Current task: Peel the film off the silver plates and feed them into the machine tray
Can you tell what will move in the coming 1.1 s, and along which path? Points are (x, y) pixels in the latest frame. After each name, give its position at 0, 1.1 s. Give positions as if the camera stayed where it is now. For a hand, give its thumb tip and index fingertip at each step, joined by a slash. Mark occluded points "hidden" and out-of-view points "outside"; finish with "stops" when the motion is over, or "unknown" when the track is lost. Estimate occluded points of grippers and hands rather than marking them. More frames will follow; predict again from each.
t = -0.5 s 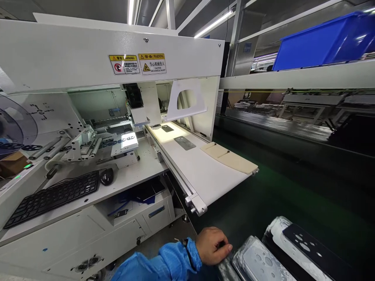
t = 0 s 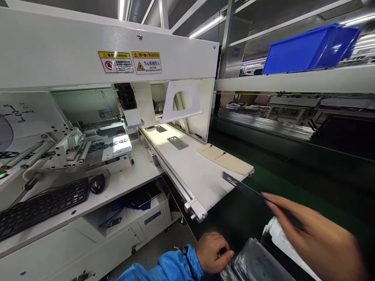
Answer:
left hand: (233, 254)/(228, 254) (234, 263)/(231, 258)

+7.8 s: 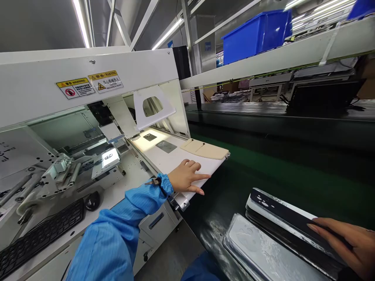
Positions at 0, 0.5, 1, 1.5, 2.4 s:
left hand: (204, 196)/(209, 176) (207, 219)/(204, 205) (223, 229)/(218, 231) (222, 229)/(217, 232) (224, 232)/(218, 234)

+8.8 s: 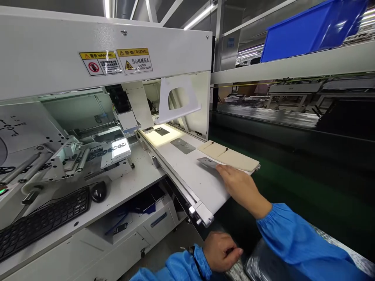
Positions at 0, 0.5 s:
right hand: (228, 174)/(216, 167) (206, 188)/(207, 176)

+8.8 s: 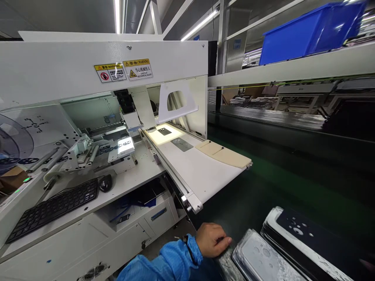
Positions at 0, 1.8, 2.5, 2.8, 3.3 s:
silver plate with camera cutouts: (313, 237) (256, 180) (201, 162) stops
left hand: (231, 240)/(224, 244) (231, 240)/(225, 245) (232, 245)/(226, 245) (232, 245)/(226, 245) (231, 250)/(225, 247)

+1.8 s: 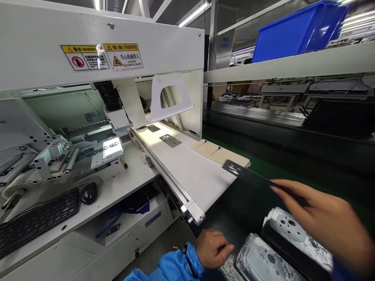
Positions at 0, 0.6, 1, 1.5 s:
silver plate with camera cutouts: (255, 180) (198, 163) stops
right hand: (276, 190)/(268, 182) (198, 178)/(196, 170) (196, 180)/(198, 169) (194, 178)/(197, 167)

